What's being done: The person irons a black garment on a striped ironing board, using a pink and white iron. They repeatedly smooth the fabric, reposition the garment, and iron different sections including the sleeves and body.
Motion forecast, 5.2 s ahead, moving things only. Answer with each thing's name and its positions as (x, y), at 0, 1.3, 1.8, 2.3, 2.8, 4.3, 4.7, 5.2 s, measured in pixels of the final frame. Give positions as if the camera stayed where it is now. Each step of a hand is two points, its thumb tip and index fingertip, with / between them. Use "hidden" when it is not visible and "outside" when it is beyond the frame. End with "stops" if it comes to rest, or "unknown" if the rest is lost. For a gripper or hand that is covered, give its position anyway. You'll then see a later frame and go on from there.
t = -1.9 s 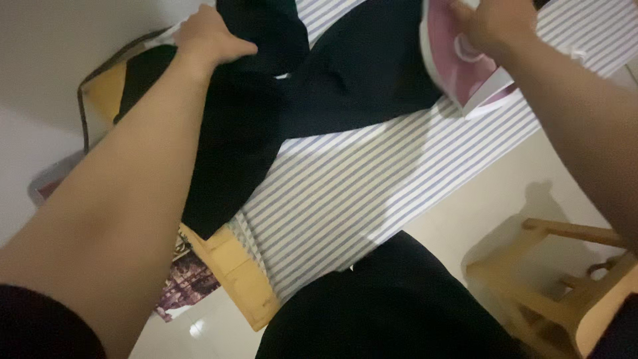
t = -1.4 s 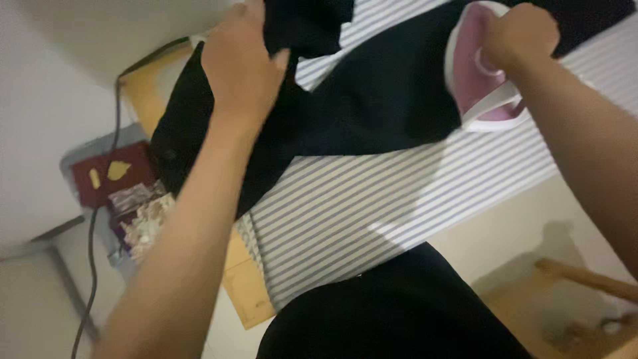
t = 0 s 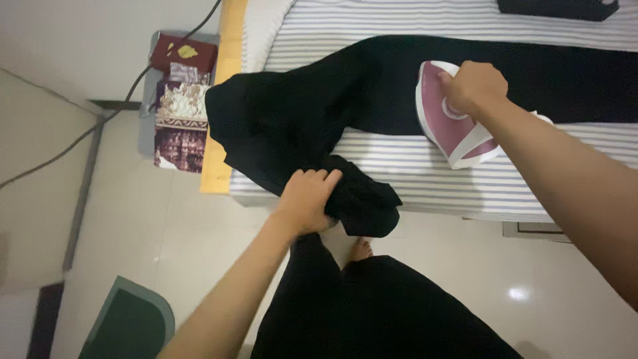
pink and white iron: (457, 115) (456, 126) (447, 121) (469, 108) (424, 90) (422, 93) (437, 120) (413, 118)
black trousers: (334, 110) (322, 110) (322, 108) (336, 119) (335, 122) (323, 97) stops
left hand: (338, 218)/(338, 177) (293, 41)/(294, 17) (319, 36)/(293, 45) (344, 39)/(333, 34) (347, 36)/(338, 37) (333, 103)/(333, 83) (363, 156)/(362, 135) (365, 158)/(361, 140)
right hand: (441, 77)/(463, 90) (448, 92)/(471, 93) (440, 86)/(461, 93) (473, 63)/(494, 77) (415, 58)/(433, 52) (406, 72)/(431, 67) (423, 102)/(448, 99) (401, 102)/(424, 99)

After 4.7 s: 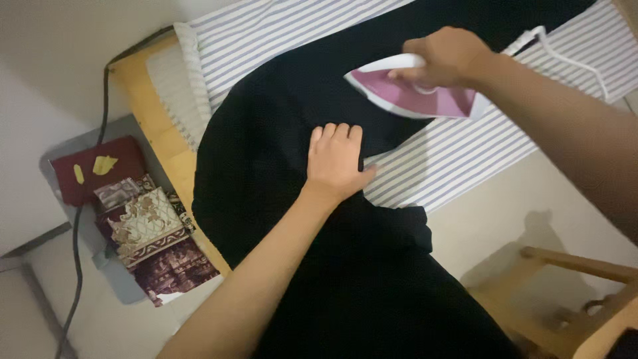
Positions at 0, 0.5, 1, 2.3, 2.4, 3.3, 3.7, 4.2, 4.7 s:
pink and white iron: (415, 88) (393, 98) (425, 96) (404, 88) (406, 86) (402, 85) (415, 62) (362, 90) (376, 88)
black trousers: (314, 140) (314, 140) (314, 140) (335, 113) (323, 116) (314, 125) (298, 127) (293, 134) (299, 139)
left hand: (369, 165)/(357, 145) (374, 167)/(360, 151) (372, 134)/(376, 127) (240, 101)/(224, 93) (200, 103)/(177, 101) (204, 147)/(198, 144) (176, 144)/(172, 141) (163, 149)/(144, 147) (176, 140)/(170, 137)
right hand: (395, 78)/(414, 60) (374, 90)/(392, 73) (407, 82)/(427, 67) (380, 62)/(399, 52) (382, 62)/(400, 53) (380, 64)/(399, 51) (389, 59)/(404, 35) (343, 93)/(353, 66) (350, 89)/(364, 66)

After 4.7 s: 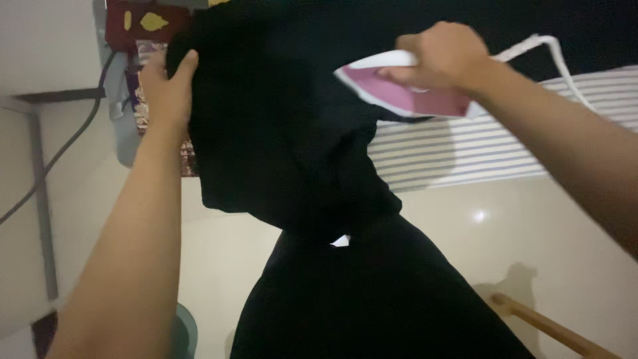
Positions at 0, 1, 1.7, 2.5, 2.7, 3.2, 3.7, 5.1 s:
pink and white iron: (409, 86) (398, 89) (330, 94) (358, 71) (321, 72) (286, 73) (285, 80) (294, 101)
black trousers: (314, 105) (324, 117) (329, 134) (321, 127) (319, 128) (316, 135) stops
left hand: (194, 56)/(190, 53) (204, 23)/(200, 24) (217, 35)/(205, 33) (206, 35)/(195, 36) (210, 37)/(195, 40) (201, 35)/(193, 36) (195, 33)/(192, 28) (186, 29)/(186, 25)
right hand: (383, 76)/(406, 59) (376, 58)/(400, 56) (298, 59)/(329, 66) (334, 47)/(361, 41) (296, 53)/(320, 39) (257, 58)/(278, 39) (255, 65)/(278, 48) (269, 101)/(284, 79)

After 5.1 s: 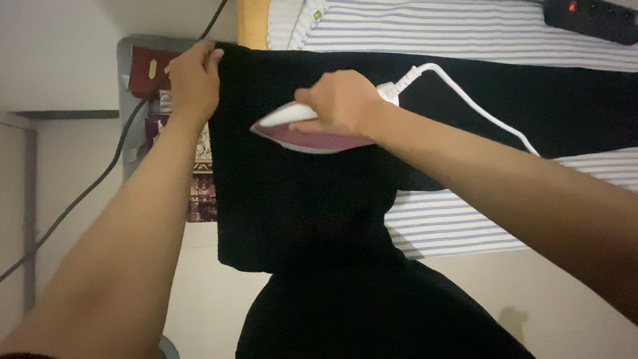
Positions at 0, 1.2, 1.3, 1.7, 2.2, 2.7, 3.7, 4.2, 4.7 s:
pink and white iron: (317, 128) (311, 115) (306, 121) (291, 116) (371, 102) (387, 114) (400, 108) (352, 110) (513, 102)
black trousers: (334, 160) (332, 157) (331, 157) (331, 174) (345, 144) (346, 147) (333, 148) (385, 107) (385, 107)
left hand: (216, 53)/(216, 49) (212, 45)/(209, 41) (207, 50)/(203, 48) (202, 70)/(202, 75) (258, 90)/(251, 84) (264, 73)/(257, 78) (225, 67)/(218, 75) (251, 63)/(223, 49) (357, 101)/(345, 66)
right hand: (294, 127)/(309, 106) (284, 103)/(305, 87) (279, 114)/(299, 98) (261, 87)/(284, 84) (350, 72)/(374, 70) (366, 86)/(388, 86) (380, 72)/(405, 75) (334, 78)/(358, 75) (514, 70)/(523, 56)

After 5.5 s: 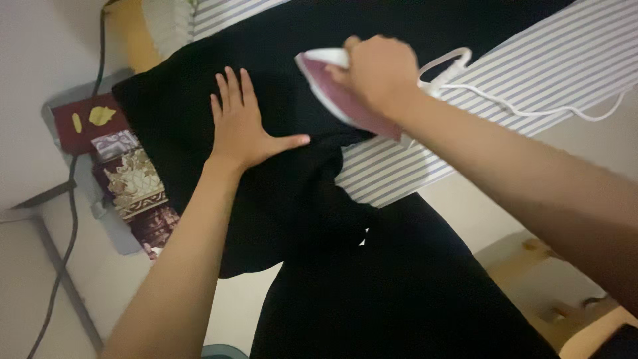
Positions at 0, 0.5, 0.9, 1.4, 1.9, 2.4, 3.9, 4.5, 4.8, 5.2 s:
pink and white iron: (354, 95) (454, 26) (423, 34) outside outside outside outside stops
black trousers: (287, 125) (287, 125) (287, 125) (287, 125) (287, 125) (287, 125) (287, 125) (286, 107) (278, 99) (287, 112)
left hand: (306, 145)/(241, 71) (346, 102)/(301, 50) (345, 66)/(318, 38) (422, 65)/(381, 10) (415, 74)/(377, 17) (437, 76)/(428, 38) (447, 96)/(429, 69) (401, 135)/(401, 111) (339, 79)/(332, 63) (302, 38)/(278, 2)
right hand: (329, 69)/(349, 54) (457, 4)/outside outside outside outside outside (572, 63)/(619, 67) outside outside outside/(506, 1)

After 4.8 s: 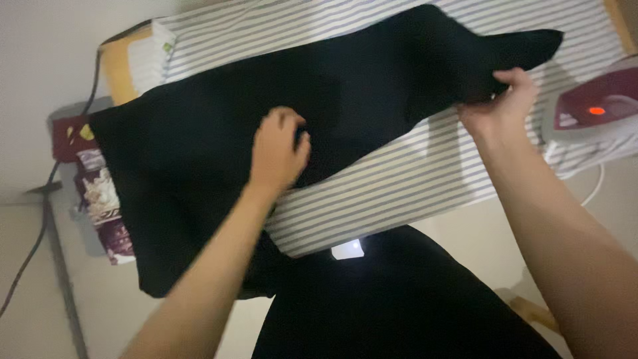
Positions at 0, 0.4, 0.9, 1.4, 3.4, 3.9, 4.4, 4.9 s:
black trousers: (244, 155) (266, 157) (253, 161) (246, 154) (442, 295) (432, 290) outside (448, 329)
left hand: (305, 137)/(299, 123) (281, 94)/(260, 63) (175, 126)/(144, 104) (165, 195)/(143, 214) (483, 241)/(493, 224) (446, 177)/(431, 147) (454, 306)/(475, 273) (462, 256)/(483, 255)
right hand: (499, 77)/(490, 66) (475, 74)/(463, 75) (461, 137)/(460, 128) (346, 78)/(361, 29) (453, 306)/(453, 286) (479, 317)/(491, 303) (503, 319)/(494, 307) outside/(464, 343)

